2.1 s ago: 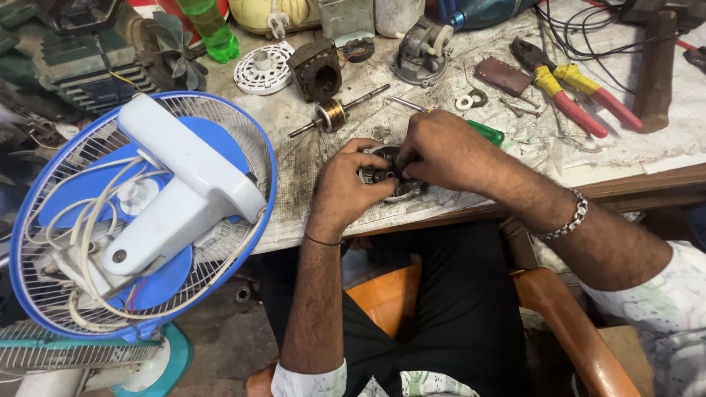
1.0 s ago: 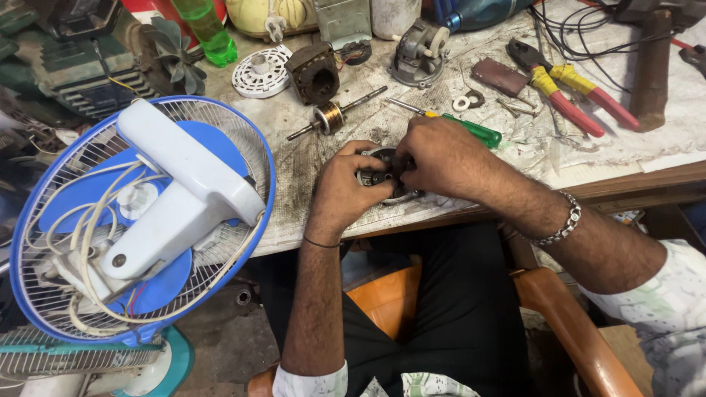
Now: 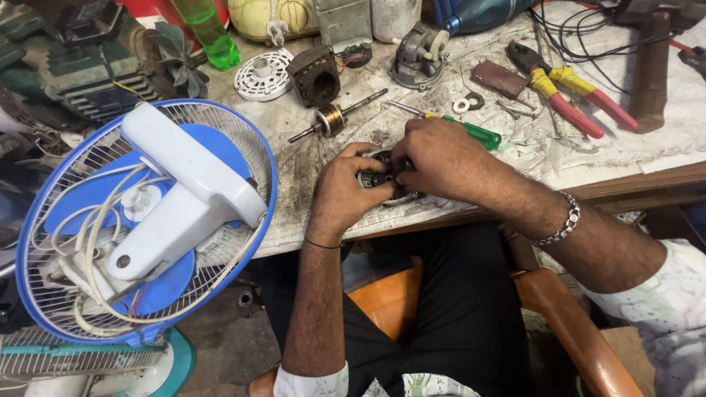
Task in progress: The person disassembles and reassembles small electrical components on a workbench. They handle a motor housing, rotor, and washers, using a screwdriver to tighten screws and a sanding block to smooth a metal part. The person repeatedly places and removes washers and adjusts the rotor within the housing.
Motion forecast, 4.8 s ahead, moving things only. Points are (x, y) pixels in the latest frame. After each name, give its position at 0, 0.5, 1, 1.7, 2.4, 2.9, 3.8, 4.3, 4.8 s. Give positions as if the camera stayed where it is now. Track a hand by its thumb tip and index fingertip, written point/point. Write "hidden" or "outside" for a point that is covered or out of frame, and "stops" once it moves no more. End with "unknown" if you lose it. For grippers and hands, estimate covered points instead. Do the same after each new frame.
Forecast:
green-handled screwdriver: (458, 125) (458, 125) (458, 125) (458, 125) (458, 125) (458, 125) (458, 125) (446, 125) (475, 78)
left hand: (390, 191)/(386, 172) (390, 188)/(386, 169) (390, 189)/(387, 169) (389, 190)/(385, 170) (389, 190)/(385, 168) (389, 189)/(385, 169) (359, 150)/(363, 136) (375, 165)/(364, 148) (375, 166)/(373, 141)
right hand: (407, 181)/(407, 169) (409, 182)/(407, 167) (405, 182)/(409, 166) (407, 183)/(409, 169) (406, 183)/(408, 168) (405, 184)/(409, 169) (378, 186)/(380, 167) (476, 151)/(485, 130) (486, 68)/(503, 31)

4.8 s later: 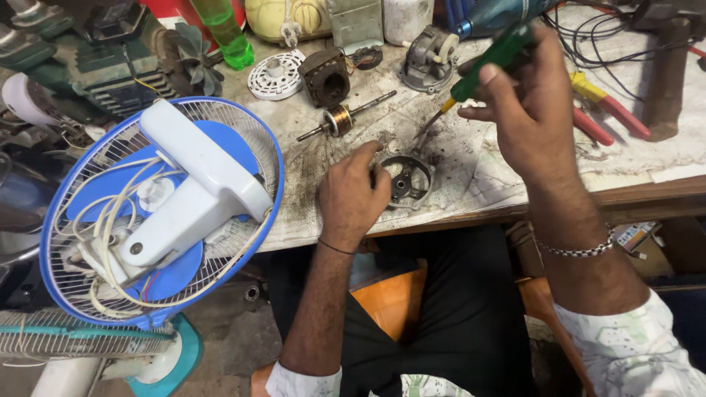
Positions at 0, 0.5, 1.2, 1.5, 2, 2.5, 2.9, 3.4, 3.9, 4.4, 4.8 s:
round metal motor housing: (404, 181) (406, 180) (429, 165) stops
green-handled screwdriver: (468, 85) (498, 105) (498, 111) (490, 117) (481, 124) (488, 119) (486, 124) (482, 120) (483, 124) stops
left hand: (378, 168)/(377, 143) (417, 206)/(392, 125) (454, 198)/(439, 167) (451, 199)/(434, 170) (451, 198)/(434, 172) (451, 194)/(419, 146) (455, 190)/(413, 141) (456, 190)/(414, 140) (449, 194)/(434, 173) stops
right hand: (488, 75)/(506, 38) (508, 105)/(589, 20) (503, 110)/(553, 28) (493, 118)/(540, 46) (478, 129)/(518, 60) (465, 142)/(497, 71) (463, 142)/(494, 63) (459, 131)/(497, 60) (474, 127)/(507, 64) (469, 129)/(504, 70) (470, 131)/(502, 71)

